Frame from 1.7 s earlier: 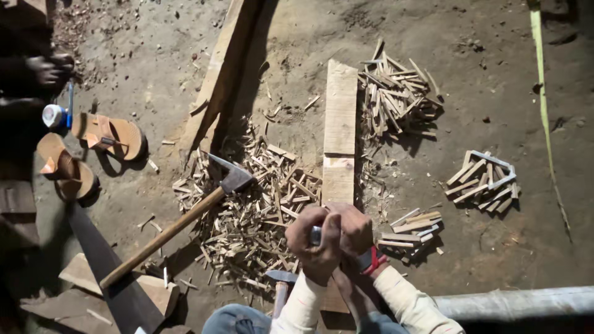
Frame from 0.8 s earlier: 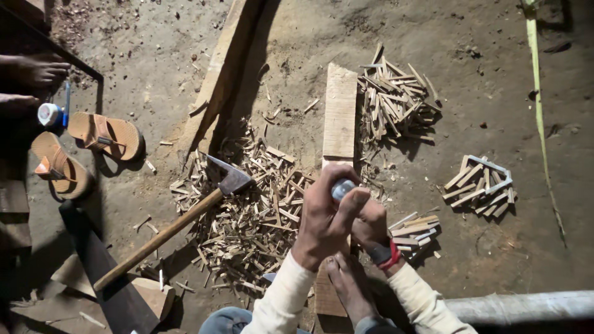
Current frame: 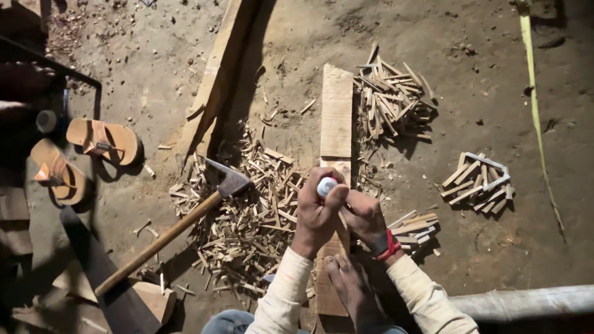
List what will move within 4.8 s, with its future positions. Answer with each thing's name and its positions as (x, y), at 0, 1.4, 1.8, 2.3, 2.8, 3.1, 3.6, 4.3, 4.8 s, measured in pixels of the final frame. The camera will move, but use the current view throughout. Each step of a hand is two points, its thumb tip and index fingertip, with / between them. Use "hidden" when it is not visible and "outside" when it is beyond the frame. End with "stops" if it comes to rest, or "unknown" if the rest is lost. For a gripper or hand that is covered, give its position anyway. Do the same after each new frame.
chisel with red and blue handle and metal cap: (328, 187) (273, 224) (273, 230) (282, 233) (327, 209) (331, 211) (329, 212) (330, 211) (339, 235)
small wooden stick: hidden (372, 206) (328, 214) (343, 208) hidden hidden hidden hidden hidden
left hand: (341, 187)/(337, 180) (295, 222)/(276, 208) (305, 240)/(275, 211) (308, 227)/(300, 206) (367, 199)/(347, 195) (365, 204)/(348, 196) (366, 203)/(350, 198) (367, 204)/(349, 196) (380, 229)/(361, 207)
right hand: (337, 201)/(340, 195) (386, 217)/(387, 206) (334, 218)/(335, 205) (339, 211)/(342, 198) (329, 223)/(330, 206) (331, 222)/(333, 207) (334, 224)/(334, 209) (337, 225)/(337, 211) (348, 230)/(348, 217)

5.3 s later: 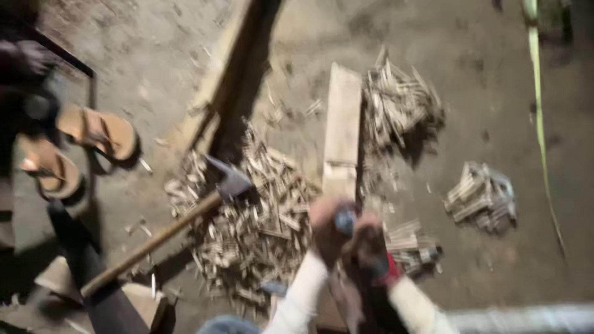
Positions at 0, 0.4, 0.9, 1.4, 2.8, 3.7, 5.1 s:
chisel with red and blue handle and metal cap: (344, 221) (288, 205) (299, 208) (315, 196) (335, 221) (306, 212) (334, 218)
left hand: (386, 223)/(365, 211) (312, 206)/(295, 193) (338, 196)/(299, 187) (353, 181)/(322, 175) (365, 207)/(343, 201) (342, 192)/(317, 189) (373, 200)/(346, 191)
right hand: (345, 236)/(345, 224) (335, 218)/(337, 207) (340, 218)/(343, 205) (343, 223)/(343, 215) (348, 221)/(354, 222) (343, 218)/(344, 207) (343, 227)/(345, 216)

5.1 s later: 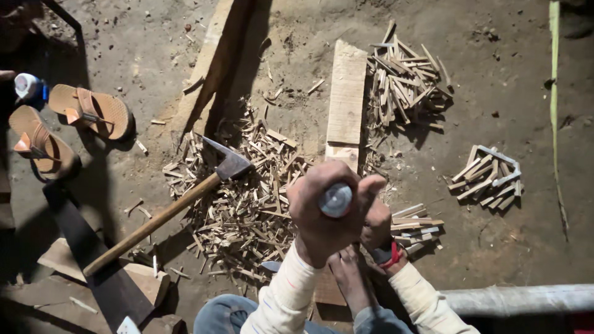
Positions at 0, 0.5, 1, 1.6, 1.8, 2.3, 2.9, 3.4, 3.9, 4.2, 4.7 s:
chisel with red and blue handle and metal cap: (336, 199) (352, 194) (350, 201) (303, 221) (308, 220) (284, 225) (279, 225) (290, 223) (287, 200) (283, 200) (286, 207)
small wooden stick: hidden hidden hidden hidden hidden (402, 212) (356, 199) (347, 197) (338, 192) (345, 192) (342, 197)
left hand: (377, 181)/(349, 171) (393, 182)/(367, 169) (384, 192)/(362, 184) (333, 201)/(315, 201) (334, 201)/(315, 199) (311, 204)/(291, 204) (308, 203)/(286, 199) (340, 221)/(295, 194) (316, 189)/(297, 179) (311, 190)/(294, 182) (312, 202)/(305, 185)
right hand: (344, 207)/(347, 196) (345, 202)/(353, 186) (345, 212)/(350, 204) (471, 186)/(480, 175) (437, 219)/(436, 206) (409, 220)/(410, 210) (354, 201)/(356, 193) (345, 202)/(348, 190) (336, 205)/(343, 179) (342, 199)/(349, 171) (341, 202)/(346, 185)

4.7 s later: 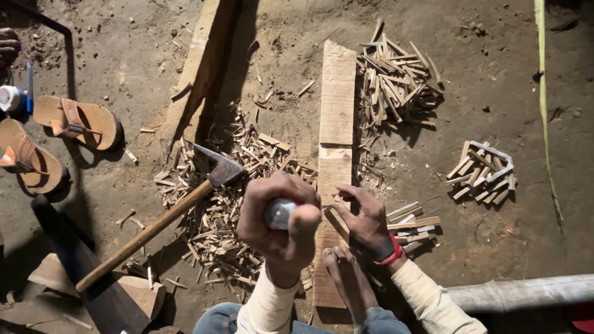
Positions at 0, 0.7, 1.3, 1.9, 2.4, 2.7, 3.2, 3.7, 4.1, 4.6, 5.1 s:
chisel with red and blue handle and metal cap: (279, 213) (327, 209) (336, 225) (321, 217) (350, 240) (324, 230) (337, 235) (339, 226) (294, 206) (305, 199) (315, 190)
left hand: (306, 207)/(298, 190) (365, 208)/(349, 191) (382, 226)/(363, 209) (360, 208)/(346, 196) (392, 240)/(369, 224) (369, 224)/(348, 212) (388, 240)/(364, 216) (369, 214)/(357, 200) (323, 200)/(309, 187) (345, 186)/(301, 178) (357, 175)/(317, 168)
right hand: (336, 203)/(341, 185) (335, 208)/(337, 188) (335, 224)/(334, 202) (331, 212)/(331, 191) (334, 232)/(331, 211) (333, 217)/(332, 197) (338, 237)/(331, 217) (340, 230)/(336, 211) (332, 202)/(332, 189) (343, 202)/(344, 193) (341, 208)/(342, 198)

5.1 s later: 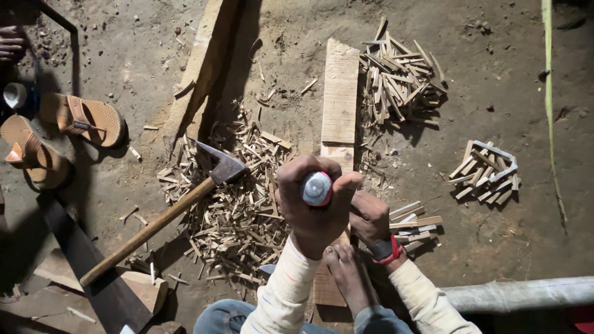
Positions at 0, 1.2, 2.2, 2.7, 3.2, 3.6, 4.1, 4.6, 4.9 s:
chisel with red and blue handle and metal cap: (316, 188) (349, 193) (284, 211) (312, 189) (321, 181) (331, 193) (349, 189) (315, 204) (320, 211)
small wooden stick: hidden hidden (341, 203) hidden hidden hidden hidden (392, 177) (454, 163)
left hand: (358, 173)/(318, 166) (395, 192)/(358, 174) (321, 190)/(286, 187) (354, 174)/(315, 164) (366, 169)/(327, 159) (380, 180)/(337, 167) (388, 179)/(356, 166) (347, 193)/(323, 188) (352, 199)/(323, 193)
right hand: (343, 207)/(344, 197) (346, 207)/(348, 196) (339, 195)/(342, 184) (344, 199)/(346, 189) (344, 208)/(345, 198) (342, 206)/(344, 198) (343, 202)/(345, 195) (408, 173)/(410, 168) (442, 192)/(454, 182)

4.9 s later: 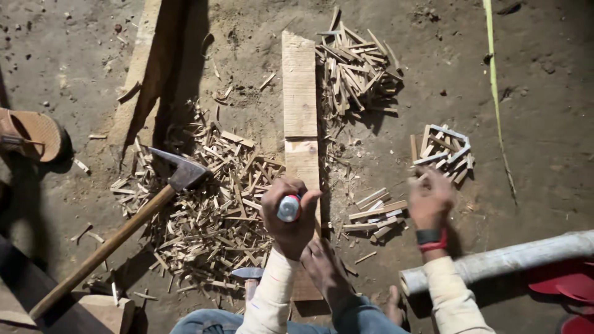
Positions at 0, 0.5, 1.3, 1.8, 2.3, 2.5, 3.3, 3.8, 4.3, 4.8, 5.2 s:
chisel with red and blue handle and metal cap: (289, 208) (283, 208) (286, 212) (303, 209) (315, 221) (318, 209) (311, 203) (260, 193) (288, 173) (296, 166) (302, 166)
small wooden stick: hidden (371, 196) hidden hidden hidden hidden hidden (317, 183) hidden hidden hidden
left hand: (319, 192)/(290, 189) (311, 189)/(287, 189) (308, 218)/(309, 192) (332, 203)/(324, 191) (341, 223)/(331, 196) (368, 201)/(341, 183) (335, 201)/(319, 187) (300, 185)/(271, 173) (334, 162)/(295, 151) (342, 155)/(306, 145) (349, 158)/(311, 147)
right hand: (407, 176)/(418, 165) (367, 199)/(377, 180) (309, 198)/(313, 182) (311, 201)/(316, 189) (319, 218)/(321, 205) (319, 214)/(322, 200) (309, 202)/(312, 194) (318, 187)/(315, 171) (326, 190)/(329, 184) (328, 197)/(325, 185) (326, 199)/(325, 186)

